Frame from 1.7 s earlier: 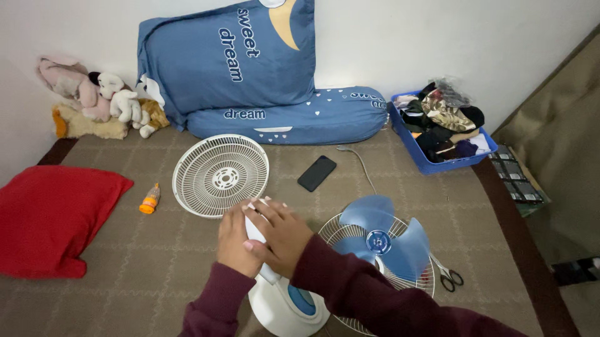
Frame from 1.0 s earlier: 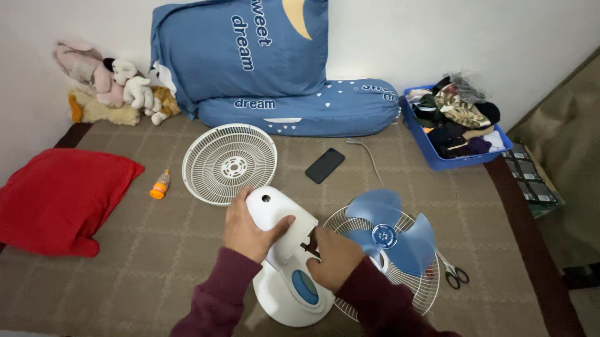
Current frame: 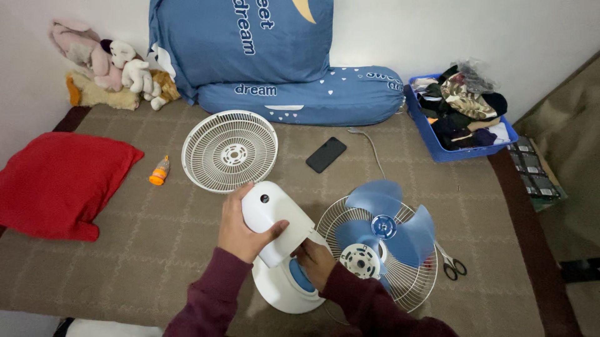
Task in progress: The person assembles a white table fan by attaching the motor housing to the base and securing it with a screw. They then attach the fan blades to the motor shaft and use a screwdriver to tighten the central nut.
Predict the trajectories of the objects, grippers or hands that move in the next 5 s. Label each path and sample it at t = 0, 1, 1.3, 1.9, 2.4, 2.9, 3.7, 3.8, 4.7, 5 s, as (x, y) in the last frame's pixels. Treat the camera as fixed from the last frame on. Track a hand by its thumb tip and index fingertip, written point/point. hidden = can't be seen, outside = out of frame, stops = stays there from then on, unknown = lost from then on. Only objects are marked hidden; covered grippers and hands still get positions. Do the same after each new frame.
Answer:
white fan motor housing: (277, 221) (276, 224) (278, 226) (270, 226) (267, 225) (265, 230) (262, 232) (264, 231) (256, 224) (254, 224)
left hand: (285, 226)/(248, 186) (277, 214)/(244, 190) (238, 197)/(237, 188) (238, 197)/(253, 191) (229, 201)/(245, 196) (239, 197)/(266, 192) (259, 211)/(270, 205) (264, 215)/(275, 207) (244, 192)/(251, 196) (239, 190)/(251, 196)

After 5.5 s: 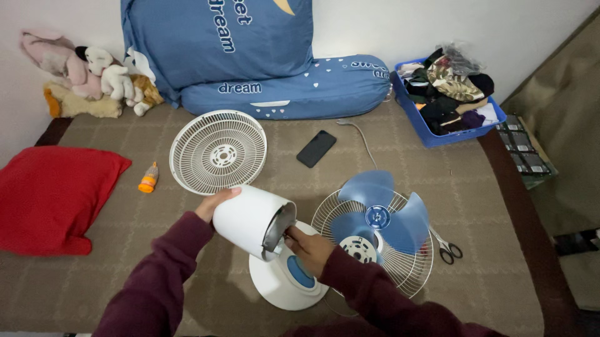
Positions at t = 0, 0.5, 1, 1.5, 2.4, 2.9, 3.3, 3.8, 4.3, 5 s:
white fan motor housing: (252, 221) (269, 218) (259, 216) (258, 220) (262, 221) (259, 219) (266, 217) (267, 218) (271, 227) (282, 224)
left hand: (235, 189)/(242, 194) (256, 184)/(262, 188) (214, 179)/(236, 183) (230, 183)/(242, 187) (234, 191)/(245, 189) (218, 168)/(231, 166) (250, 185)/(254, 182) (254, 190)/(253, 182) (259, 197)/(262, 188) (247, 190)/(261, 190)
right hand: (287, 240)/(283, 234) (298, 241)/(304, 231) (289, 234)/(287, 229) (287, 240)/(287, 231) (292, 241)/(289, 228) (290, 240)/(290, 232) (280, 242)/(282, 236) (259, 223)/(257, 223) (286, 241)/(283, 245) (288, 250)/(282, 234)

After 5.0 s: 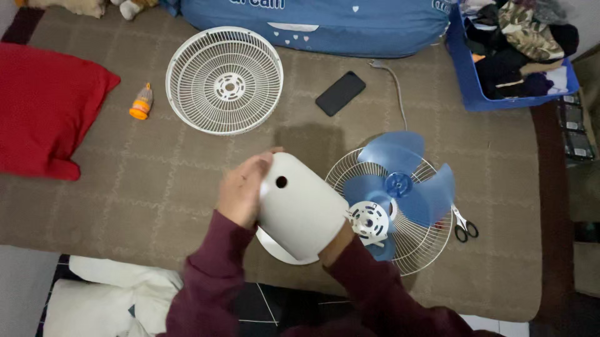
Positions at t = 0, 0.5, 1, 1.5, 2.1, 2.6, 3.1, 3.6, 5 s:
white fan motor housing: (302, 204) (293, 205) (293, 205) (291, 203) (291, 203) (290, 196) (281, 179) (271, 167) (271, 162)
round white slotted motor cover plate: (368, 222) (368, 222) (368, 222) (368, 222) (368, 222) (372, 228) (389, 244) (317, 215) (305, 194)
left hand: (262, 156)/(278, 153) (231, 163)/(233, 136) (277, 216)/(209, 179) (281, 186)/(257, 155) (289, 189)/(261, 162) (282, 179)/(257, 157) (266, 155)/(247, 146) (256, 128)/(243, 130) (275, 212)/(227, 117)
right hand: (301, 222)/(297, 204) (301, 221)/(297, 199) (305, 214)/(299, 206) (306, 220)/(298, 225) (396, 209)/(396, 200) (369, 234)/(368, 217) (370, 247)/(385, 228) (305, 221)/(321, 202) (313, 181)/(293, 118)

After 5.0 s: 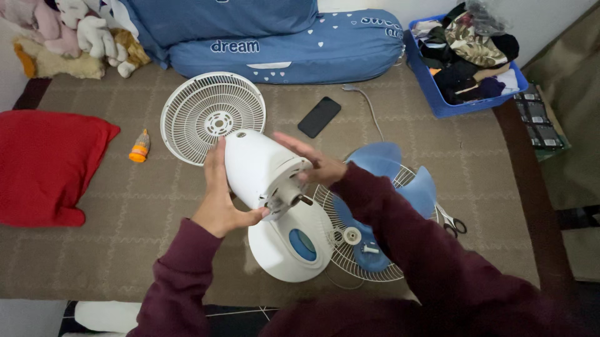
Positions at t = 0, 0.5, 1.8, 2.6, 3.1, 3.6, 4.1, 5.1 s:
white fan motor housing: (257, 168) (257, 169) (243, 160) (239, 151) (239, 158) (230, 150) (216, 144) (214, 138)
round white slotted motor cover plate: (286, 188) (284, 188) (269, 176) (264, 165) (264, 162) (253, 146) (249, 144) (245, 142)
left hand: (266, 214)/(217, 136) (276, 213)/(226, 137) (266, 209)/(205, 146) (261, 197)/(209, 138) (281, 201)/(206, 161) (275, 182)/(201, 164) (269, 173)/(198, 160) (262, 173)/(196, 157)
right hand: (296, 182)/(275, 133) (286, 177)/(270, 137) (291, 180)/(272, 139) (287, 164)/(273, 159) (291, 168)/(270, 159) (288, 157)/(260, 154) (285, 173)/(267, 170) (270, 171)/(251, 159)

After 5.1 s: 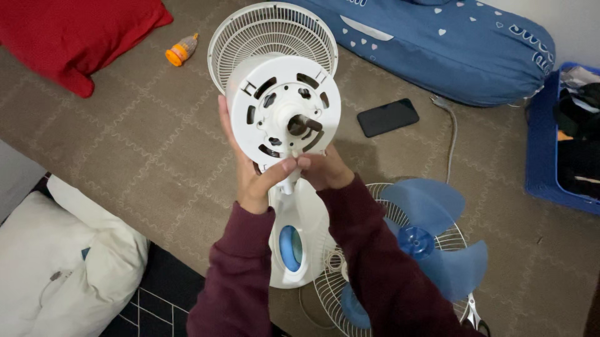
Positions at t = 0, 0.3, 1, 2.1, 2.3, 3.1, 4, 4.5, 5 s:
white fan motor housing: (258, 82) (259, 87) (264, 101) (240, 105) (243, 105) (247, 108) (248, 104) (247, 102) (240, 98)
round white slotted motor cover plate: (287, 112) (288, 118) (285, 133) (267, 130) (268, 131) (277, 136) (274, 130) (273, 127) (269, 126)
white plastic lock nut ring: (334, 261) (334, 261) (334, 261) (334, 261) (334, 261) (343, 253) (343, 171) (294, 162) (287, 149)
left hand: (288, 164)/(221, 96) (288, 171)/(220, 99) (273, 123)/(263, 71) (269, 153)/(282, 134) (274, 156)/(285, 137) (281, 162)/(290, 135) (266, 151)/(291, 143) (271, 163)/(291, 145) (261, 177)/(271, 101)
right hand: (299, 160)/(287, 131) (302, 159)/(289, 127) (298, 171)/(296, 125) (379, 241)/(379, 223) (356, 262)/(356, 251) (332, 253)/(349, 235) (354, 185)/(347, 172) (271, 184)/(311, 136) (273, 168)/(307, 130)

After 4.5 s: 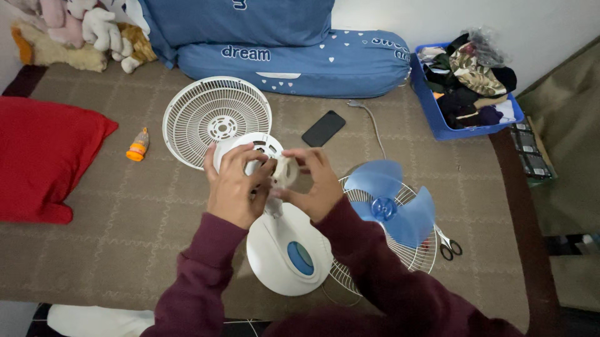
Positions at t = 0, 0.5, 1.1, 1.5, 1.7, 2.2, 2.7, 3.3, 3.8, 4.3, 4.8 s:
white plastic lock nut ring: (284, 172) (274, 167) (266, 172) (268, 171) (266, 173) (265, 172) (269, 171) (264, 172) (264, 171) (266, 172) (273, 171)
left hand: (265, 185)/(274, 166) (264, 196)/(253, 142) (260, 182)/(267, 159) (273, 194)/(265, 159) (275, 190)/(265, 159) (271, 186)/(262, 159) (267, 190)/(246, 139) (235, 157)/(233, 138) (240, 155)/(227, 128) (280, 185)/(258, 158) (269, 193)/(261, 151)
right hand: (274, 195)/(285, 153) (267, 189)/(278, 152) (275, 175)/(280, 163) (277, 174)/(281, 171) (275, 175)/(276, 170) (275, 178)/(277, 170) (276, 181)/(283, 175) (275, 181)/(277, 172) (280, 181)/(266, 160) (277, 178)/(268, 162) (269, 187)/(273, 165)

